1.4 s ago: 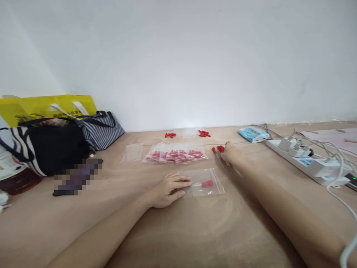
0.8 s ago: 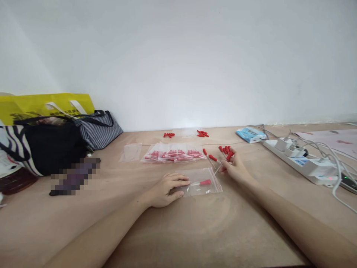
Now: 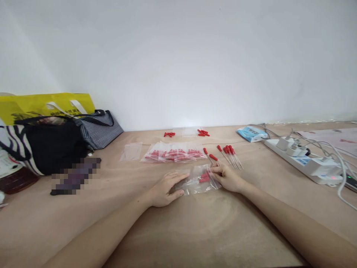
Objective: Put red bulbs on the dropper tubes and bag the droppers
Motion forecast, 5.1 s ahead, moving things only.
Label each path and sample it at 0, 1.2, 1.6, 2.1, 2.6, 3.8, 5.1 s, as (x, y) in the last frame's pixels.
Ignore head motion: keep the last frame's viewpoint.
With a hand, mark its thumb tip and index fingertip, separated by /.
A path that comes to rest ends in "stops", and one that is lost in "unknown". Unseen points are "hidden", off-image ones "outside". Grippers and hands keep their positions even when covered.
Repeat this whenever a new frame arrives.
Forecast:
dropper with red bulb: (218, 161) (227, 161) (224, 163) (214, 169) (206, 175) hidden hidden
dropper with red bulb: (209, 157) (209, 157) (209, 157) (209, 157) (209, 157) (224, 161) (206, 173)
right hand: (209, 174)/(208, 180) (229, 154)/(233, 150) (226, 158)/(230, 155) (220, 163)/(225, 163) (208, 178)/(206, 179) (224, 158)/(232, 149) (204, 172)/(207, 177)

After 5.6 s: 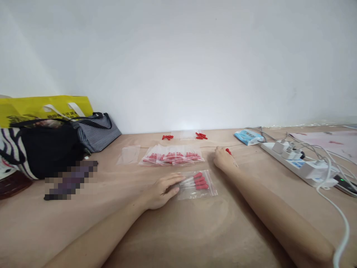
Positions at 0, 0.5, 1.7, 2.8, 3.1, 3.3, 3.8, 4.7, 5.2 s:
clear zip bag: (196, 185) (198, 183) (195, 181) (206, 185) (218, 174) (216, 153) (204, 153) stops
clear zip bag: (129, 155) (129, 155) (129, 155) (129, 155) (130, 154) (128, 155) (140, 188) (199, 186) (198, 184)
dropper with red bulb: (221, 156) (221, 155) (201, 175) hidden hidden hidden hidden hidden hidden
dropper with red bulb: hidden hidden hidden hidden hidden hidden hidden (229, 157) (220, 163)
left hand: (178, 189)/(187, 179) (180, 192)/(187, 180) (182, 195)/(187, 178) (168, 171)/(172, 167) (135, 160)/(131, 156) (132, 164)/(127, 161) (120, 211)/(129, 201) (181, 196)/(188, 189) (182, 195)/(188, 185)
right hand: (220, 157)/(217, 153) (219, 154)/(221, 145) (212, 175)/(216, 178) (214, 178)/(220, 180) (227, 162)/(230, 167) (229, 148)/(230, 153) (204, 156)/(202, 156) (228, 155)/(227, 154) (220, 160)/(226, 149)

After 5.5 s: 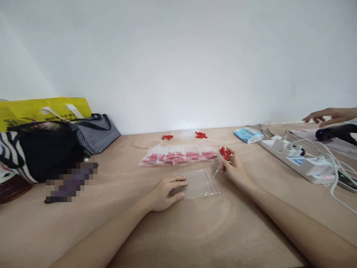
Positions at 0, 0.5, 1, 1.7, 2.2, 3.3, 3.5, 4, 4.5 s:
dropper with red bulb: (221, 164) (214, 169) (206, 177) (205, 181) (202, 190) stops
dropper with red bulb: hidden hidden hidden hidden (229, 159) (214, 163) (220, 161) (213, 170) (200, 185)
right hand: (222, 159)/(225, 148) (217, 163)/(219, 159) (212, 175)/(215, 176) (213, 179)/(212, 182) (221, 160)/(226, 163) (216, 170)/(216, 151) (218, 167)/(220, 148) (213, 167)/(216, 161) (209, 184)/(206, 184)

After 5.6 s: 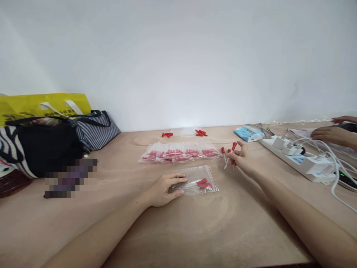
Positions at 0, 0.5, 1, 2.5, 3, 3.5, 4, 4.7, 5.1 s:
dropper with red bulb: (228, 159) (209, 169) (197, 179) hidden hidden hidden hidden hidden hidden
dropper with red bulb: (233, 152) (244, 162) (244, 162) (225, 161) (217, 163) (223, 161) (202, 173) hidden hidden
right hand: (225, 155)/(234, 143) (215, 160)/(217, 160) (211, 172)/(211, 175) (228, 151)/(232, 151) (219, 155)/(224, 156) (226, 152)/(231, 153) (209, 166)/(211, 167) (212, 162)/(214, 162) unknown

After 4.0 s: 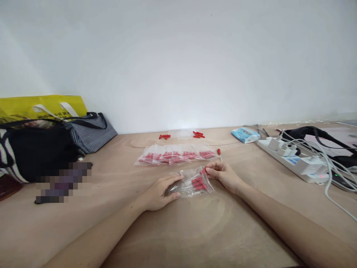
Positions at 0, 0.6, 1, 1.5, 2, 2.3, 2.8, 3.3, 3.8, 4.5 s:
clear zip bag: (192, 182) (193, 182) (195, 184) (195, 185) (195, 184) (195, 183) (195, 183) (192, 186) (197, 186) (198, 174)
dropper with red bulb: (220, 157) (220, 157) (221, 157) (223, 157) (212, 166) (202, 172) (195, 176) hidden hidden hidden
left hand: (179, 194)/(184, 178) (180, 195)/(185, 179) (180, 197)/(187, 184) (180, 197)/(185, 181) (179, 196)/(184, 178) (179, 197)/(184, 178) (180, 198)/(185, 180) (172, 179)/(174, 173) (186, 189)/(195, 178) (190, 187)/(186, 192)

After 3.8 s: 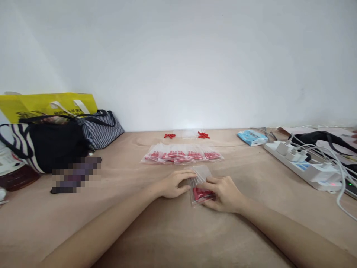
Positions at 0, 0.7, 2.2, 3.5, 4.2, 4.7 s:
clear zip bag: (201, 185) (203, 174) stops
left hand: (190, 188)/(199, 177) (194, 187)/(190, 191) (196, 194)/(203, 182) (200, 197)/(200, 181) (190, 182)/(195, 181) (190, 184)/(192, 185)
right hand: (202, 201)/(197, 190) (197, 184)/(200, 185) (215, 187)/(211, 185) (214, 187)/(212, 185) (216, 182)/(214, 182) (218, 187)/(215, 187)

